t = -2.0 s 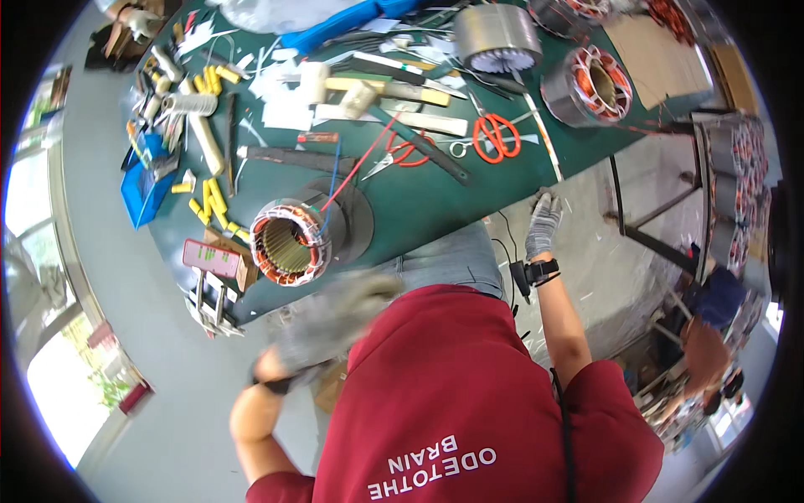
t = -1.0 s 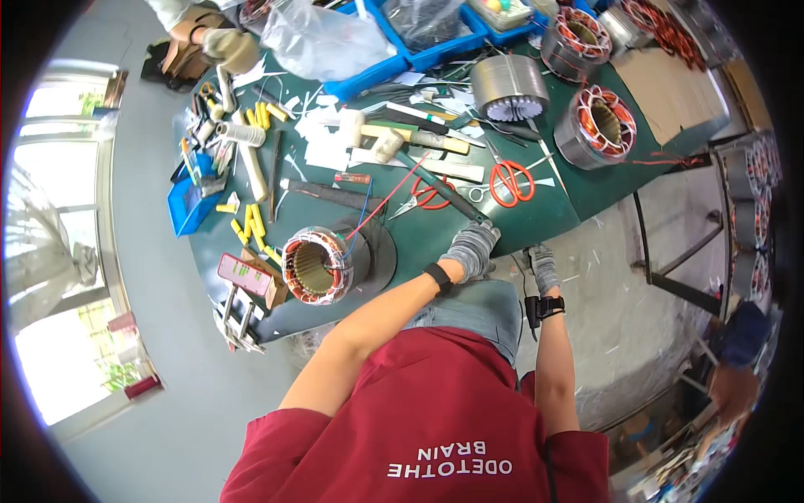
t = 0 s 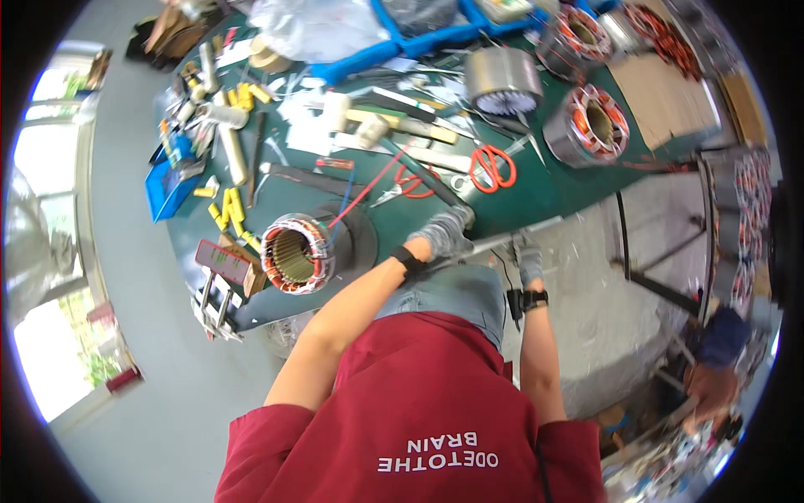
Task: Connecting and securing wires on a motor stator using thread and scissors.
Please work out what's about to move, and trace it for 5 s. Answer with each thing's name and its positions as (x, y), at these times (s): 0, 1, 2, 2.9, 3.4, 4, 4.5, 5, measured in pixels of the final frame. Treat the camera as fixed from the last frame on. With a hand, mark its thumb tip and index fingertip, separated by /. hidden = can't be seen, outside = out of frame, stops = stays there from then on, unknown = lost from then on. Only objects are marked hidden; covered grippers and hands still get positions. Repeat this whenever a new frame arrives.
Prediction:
white thread spool: (224, 116) (224, 116) (233, 99) (271, 121) (271, 109) stops
length of white thread: hidden hidden (174, 210) (200, 305) (215, 331) (239, 365) (235, 285) (241, 258)
left hand: (470, 247)/(468, 224) (73, 305)/(75, 293) (159, 275)/(173, 273) (169, 392)/(177, 387) (189, 448)/(185, 444) (216, 426)/(213, 426) (200, 278)/(208, 261) (218, 276)/(232, 275)
right hand: (514, 240)/(512, 236) (251, 113)/(251, 107) (210, 94)/(209, 80) (215, 149)/(202, 121) (160, 214)/(135, 190) (144, 200)/(124, 185) (236, 231)/(217, 214) (493, 163)/(510, 151)

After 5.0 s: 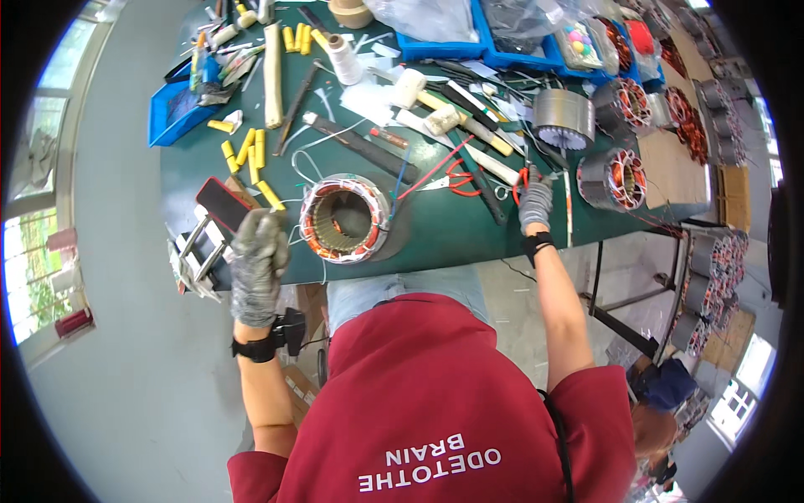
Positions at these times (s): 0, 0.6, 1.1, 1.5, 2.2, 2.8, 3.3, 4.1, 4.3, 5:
large orange-handled scissors: (524, 180) (429, 269) (403, 274) (524, 197) (513, 174) stops
length of white thread: (301, 207) (256, 279) (252, 256) (316, 209) (231, 201) (251, 201) (236, 210) (238, 212) (237, 216) (222, 224)
thin lacing needle: hidden hidden hidden hidden hidden (351, 70) (230, 134) (289, 230) (290, 231) (267, 236)
left hand: (266, 223)/(280, 225) (309, 225)/(321, 225) (317, 245)/(324, 252) (287, 242)/(286, 238) (260, 222)/(266, 211) (238, 230)/(245, 224) (231, 242)/(240, 230) (288, 249)/(292, 232) (284, 250)/(287, 235) (262, 261)/(262, 244)
right hand: (526, 183)/(541, 176) (444, 241)/(408, 255) (396, 229)/(370, 246) (513, 181)/(516, 180) (335, 200)/(329, 188) (383, 31)/(375, 29) (248, 108)/(236, 103) (295, 239)/(293, 222) (295, 240)/(294, 222) (268, 243)/(268, 233)

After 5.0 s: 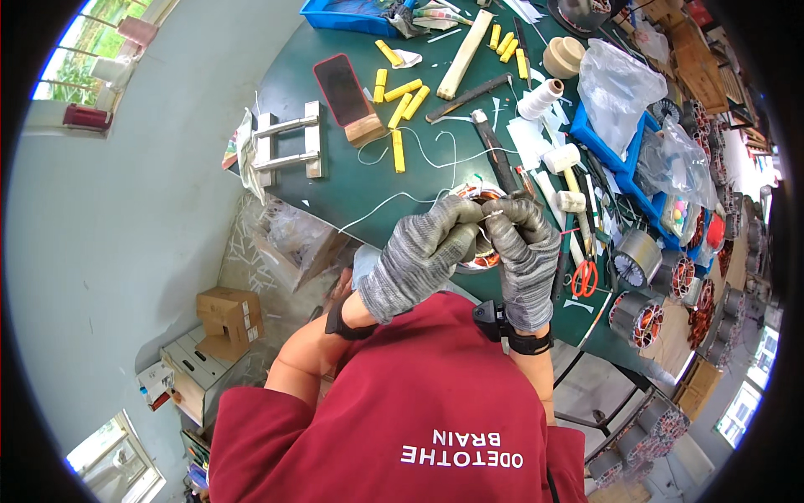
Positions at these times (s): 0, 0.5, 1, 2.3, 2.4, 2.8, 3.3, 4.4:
length of white thread: (442, 165) (412, 143) (408, 134) (417, 133) (415, 140) (424, 178) (452, 236) (432, 310)
thin lacing needle: (490, 215) (450, 194) (441, 185) (442, 189) (442, 196) (463, 244) (482, 271) (592, 299)
left hand: (465, 230)/(475, 216) (424, 211)/(438, 194) (415, 198)/(430, 189) (419, 201)/(431, 192) (419, 205)/(430, 198) (445, 258)/(454, 235) (438, 290)/(449, 288) (187, 259)/(194, 257)
right hand: (491, 222)/(488, 212) (445, 207)/(454, 193) (432, 193)/(442, 181) (439, 199)/(445, 182) (440, 203)/(442, 185) (479, 241)/(472, 230) (532, 249)/(518, 238) (566, 314)/(566, 311)

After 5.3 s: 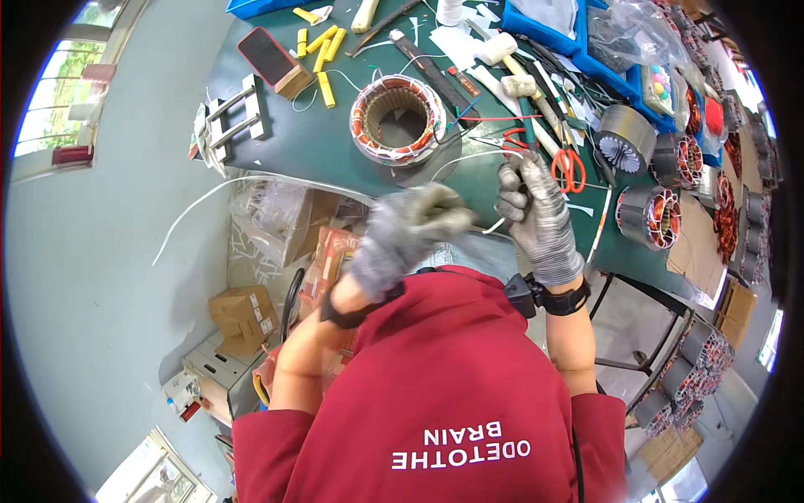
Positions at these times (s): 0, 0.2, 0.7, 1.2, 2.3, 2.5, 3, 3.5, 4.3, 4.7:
length of white thread: (371, 199) (438, 175) (469, 165) (445, 162) (463, 167) (472, 163) (471, 161) (433, 143) (435, 160) (441, 169)
thin lacing needle: (494, 226) (491, 227) (459, 200) (458, 203) hidden hidden hidden hidden hidden hidden
red lighter: (464, 82) (464, 82) (464, 82) (464, 82) (464, 82) (464, 82) (464, 82) (451, 69) (487, 177) (466, 217)
left hand: (425, 211)/(428, 203) (487, 226)/(485, 224) (451, 188)/(455, 193) (447, 197)/(450, 202) (464, 210)/(468, 191) (457, 207)/(467, 199) (405, 197)/(411, 193) (388, 176)/(395, 172) (445, 201)/(448, 197) (446, 208)/(444, 196)
right hand: (533, 165)/(525, 165) (509, 160)/(499, 157) (494, 178)/(493, 155) (469, 198)/(470, 196) (484, 199)/(476, 202) (475, 206)/(479, 202) (553, 102)/(554, 101) (458, 75)/(458, 70) (468, 188)/(466, 184) (478, 191)/(464, 223)

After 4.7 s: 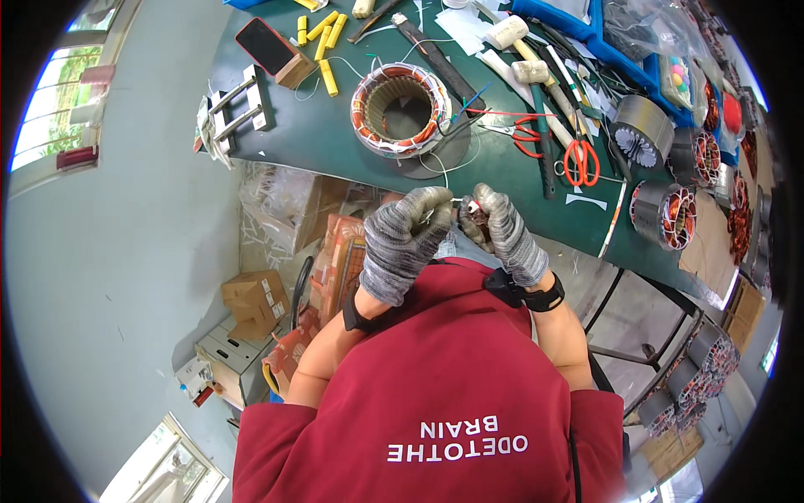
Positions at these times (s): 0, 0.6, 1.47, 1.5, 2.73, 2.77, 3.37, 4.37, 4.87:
length of white thread: (442, 169) (440, 170) (441, 188) (441, 188) hidden hidden hidden (590, 339) (524, 319)
red lighter: (474, 210) (465, 211) (542, 146) (543, 146) (567, 146) stops
chair with orange patterned cushion: (332, 270) (332, 270) (332, 270) (332, 270) (428, 314) (427, 309) (461, 285) (461, 285) hidden
left hand: (448, 208)/(446, 195) (444, 213)/(444, 202) (415, 187)/(408, 160) (392, 170)/(377, 137) (288, 218)/(294, 186) (288, 218)/(294, 187) (287, 218)/(296, 192) (301, 238)/(314, 228) (369, 259)/(399, 235)
right hand: (484, 188)/(470, 219) (459, 221)/(459, 193) (548, 154)/(540, 150) (558, 147)/(563, 134) (477, 292)/(477, 298) (471, 288)/(472, 293) (417, 263)/(415, 264) (549, 361)/(558, 358) (383, 267)/(376, 256)

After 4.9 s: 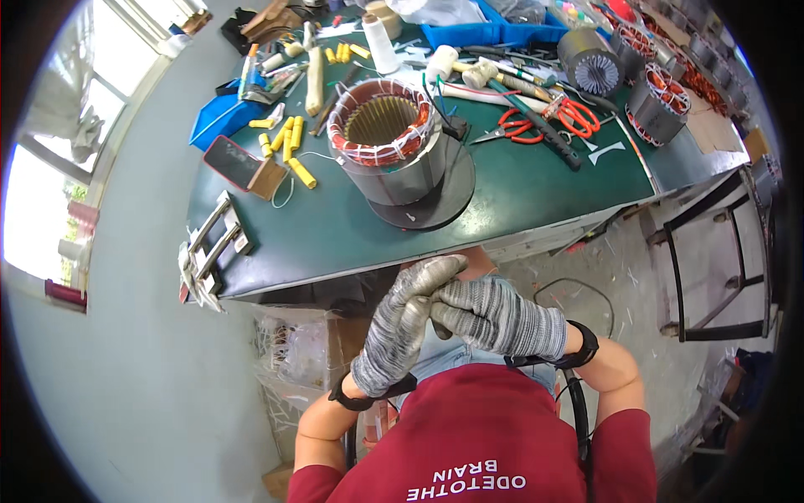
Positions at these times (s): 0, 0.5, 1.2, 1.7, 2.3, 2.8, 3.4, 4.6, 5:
length of white thread: (658, 278) (499, 305) (420, 162) (406, 194) (526, 223) (422, 152) (420, 172) (438, 166) (441, 191)
thin lacing needle: hidden hidden (411, 151) (390, 116) (420, 133) (412, 142) (439, 166) (465, 199) hidden
left hand: (424, 297)/(453, 261) (392, 144)/(395, 128) (390, 141)/(411, 118) (377, 124)/(365, 101) (424, 149)/(437, 132) (443, 213)/(462, 194) (420, 209)/(431, 192) (443, 206)/(439, 186) (438, 189)/(442, 189)
right hand: (452, 331)/(435, 320) (391, 426)/(360, 421) (437, 181)/(445, 207) (439, 133)/(446, 100) (666, 319)/(666, 312) (435, 163)/(427, 162) (455, 178)/(438, 202) (463, 199)/(462, 191) (478, 247)/(470, 243)

